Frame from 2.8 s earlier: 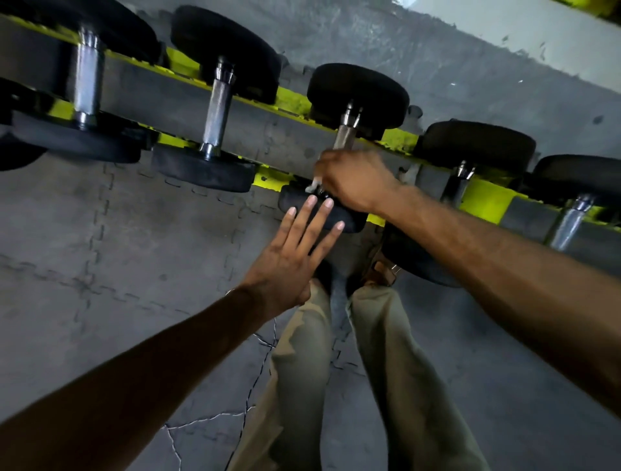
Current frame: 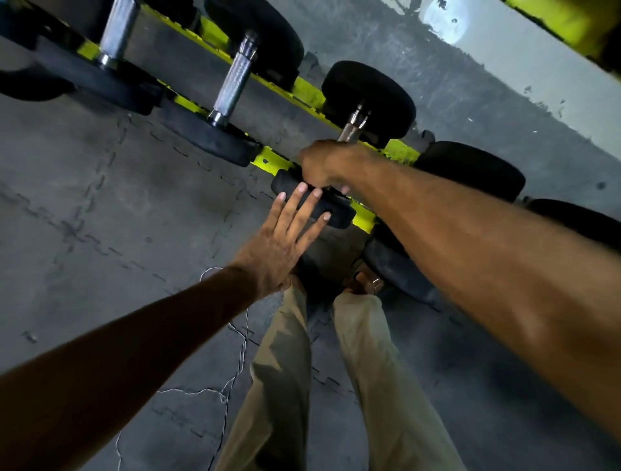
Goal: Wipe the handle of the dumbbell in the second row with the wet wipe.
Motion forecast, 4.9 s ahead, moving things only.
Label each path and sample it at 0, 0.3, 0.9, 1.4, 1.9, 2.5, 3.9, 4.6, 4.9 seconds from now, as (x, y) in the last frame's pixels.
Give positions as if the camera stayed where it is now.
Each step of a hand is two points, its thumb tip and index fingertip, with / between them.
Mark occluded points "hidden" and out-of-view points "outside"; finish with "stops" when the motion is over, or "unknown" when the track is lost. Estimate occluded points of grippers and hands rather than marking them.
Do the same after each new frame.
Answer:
white wet wipe: hidden hidden (345, 169) (345, 123) (329, 139) hidden (334, 129) (341, 123) (323, 145)
left hand: (305, 252)/(323, 200) (300, 250)/(322, 204) (299, 260)/(321, 201) (295, 264)/(324, 204) (294, 263)/(324, 204) (307, 262)/(321, 200) (305, 258)/(324, 202) (301, 259)/(322, 200) (305, 261)/(323, 200)
right hand: (314, 169)/(319, 174) (318, 179)/(320, 180) (343, 172)/(340, 168) (359, 143)/(360, 138) (337, 148)/(334, 132) (313, 171)/(314, 174) (360, 143)/(346, 141) (352, 143)/(345, 120) (333, 146)/(337, 143)

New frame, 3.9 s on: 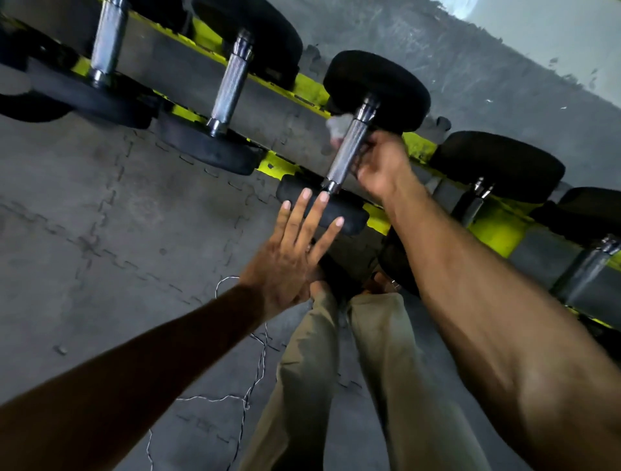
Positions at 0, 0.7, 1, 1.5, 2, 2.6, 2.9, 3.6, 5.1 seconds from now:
white wet wipe: (340, 127) (347, 121) (329, 147) (333, 134) (344, 163) (332, 160) (349, 174) (448, 211) (450, 242)
left hand: (317, 270)/(334, 209) (313, 269)/(331, 207) (317, 272)/(332, 207) (313, 276)/(332, 206) (320, 271)/(333, 207) (322, 278)/(331, 211) (315, 269)/(332, 206) (426, 329)/(443, 262) (418, 332)/(436, 269)
right hand: (369, 140)/(353, 139) (360, 142)/(351, 118) (340, 146)/(344, 143) (342, 134)/(354, 139) (346, 164)/(353, 167) (358, 160)/(340, 156) (345, 184)/(342, 187) (476, 223)/(459, 209) (450, 256)/(445, 256)

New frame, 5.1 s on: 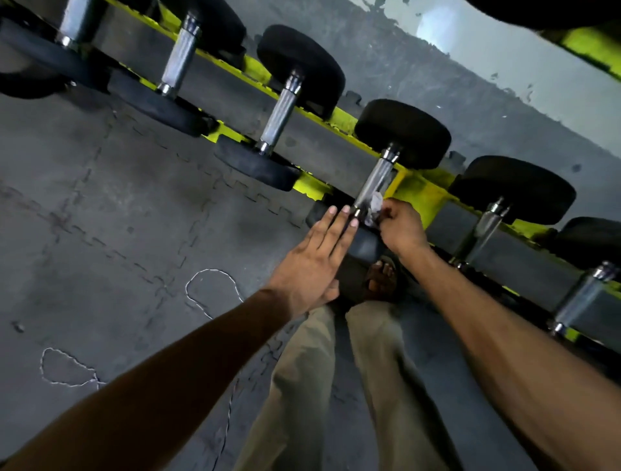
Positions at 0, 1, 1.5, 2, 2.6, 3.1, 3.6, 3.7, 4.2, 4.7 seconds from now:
white wet wipe: (375, 207) (389, 170) (361, 179) (348, 208) (374, 164) (390, 166) (363, 175) (361, 178) (355, 195) (348, 212)
left hand: (335, 279)/(346, 216) (350, 279)/(348, 215) (356, 281)/(348, 215) (345, 285)/(348, 220) (342, 283)/(348, 219) (338, 282)/(347, 218) (337, 280)/(349, 218) (339, 280)/(350, 218) (339, 287)/(346, 223) (341, 285)/(347, 220)
right hand: (373, 219)/(371, 220) (392, 177)/(390, 167) (369, 188)/(370, 182) (367, 215)/(360, 218) (383, 186)/(373, 172) (390, 172)/(392, 175) (370, 170)/(372, 164) (364, 174)/(365, 170) (364, 208)/(371, 212) (364, 211)/(360, 208)

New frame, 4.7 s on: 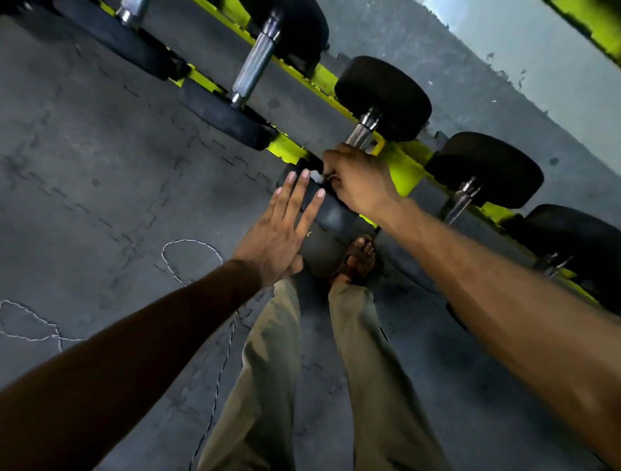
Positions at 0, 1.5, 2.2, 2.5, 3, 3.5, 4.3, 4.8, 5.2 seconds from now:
white wet wipe: (317, 177) (368, 138) (330, 145) (317, 172) (317, 177) (322, 173) (356, 170) (348, 176) (346, 149)
right hand: (334, 177)/(330, 174) (370, 135)/(372, 138) (337, 139)/(342, 133) (328, 172)/(336, 176) (335, 172)/(332, 182) (337, 175)/(328, 181) (351, 172)/(356, 167) (343, 179)/(348, 173) (359, 160)/(354, 144)

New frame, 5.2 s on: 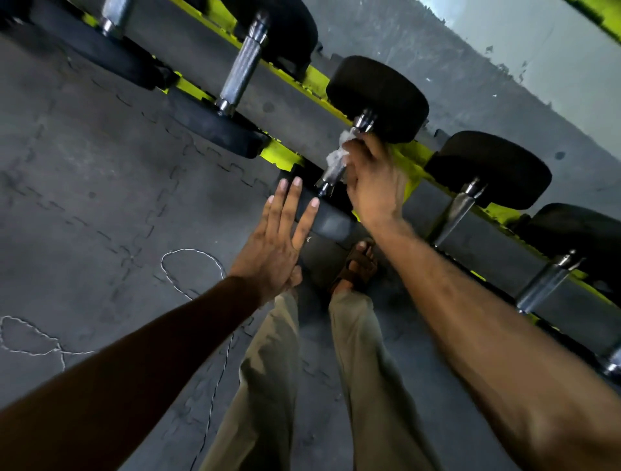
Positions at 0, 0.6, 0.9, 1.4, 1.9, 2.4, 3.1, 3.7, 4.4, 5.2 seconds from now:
white wet wipe: (340, 153) (319, 167) (309, 174) (304, 182) (342, 188) (340, 140) (337, 140) (329, 175) (326, 140) (320, 154)
right hand: (353, 165)/(348, 148) (307, 180)/(317, 176) (315, 174)/(332, 173) (316, 179)/(324, 186) (339, 193)/(334, 188) (347, 167)/(350, 143) (356, 159)/(344, 149) (332, 179)/(337, 176) (340, 144)/(345, 142) (327, 156)/(332, 160)

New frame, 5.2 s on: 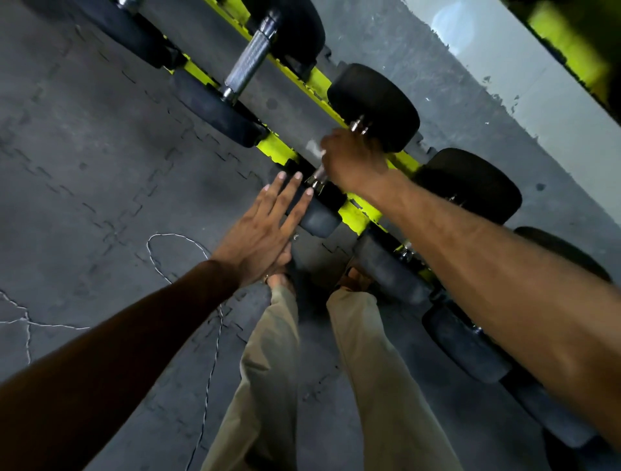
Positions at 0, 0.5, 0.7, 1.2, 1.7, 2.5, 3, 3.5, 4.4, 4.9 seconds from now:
white wet wipe: (315, 150) (323, 184) (337, 178) (341, 123) (351, 161) (318, 146) (323, 143) (297, 168) (361, 148) (348, 121)
left hand: (285, 242)/(305, 186) (296, 252)/(315, 189) (296, 253)/(313, 187) (300, 254)/(314, 188) (299, 256)/(313, 190) (298, 255)/(311, 189) (302, 261)/(309, 196) (296, 254)/(309, 195) (294, 266)/(308, 197) (293, 262)/(307, 197)
right hand: (321, 152)/(326, 157) (333, 186)/(332, 182) (335, 187)/(334, 180) (356, 135)/(345, 122) (350, 154)/(348, 146) (326, 154)/(325, 150) (327, 142)/(336, 142) (301, 175)/(314, 179) (360, 144)/(356, 142) (362, 132)/(357, 125)

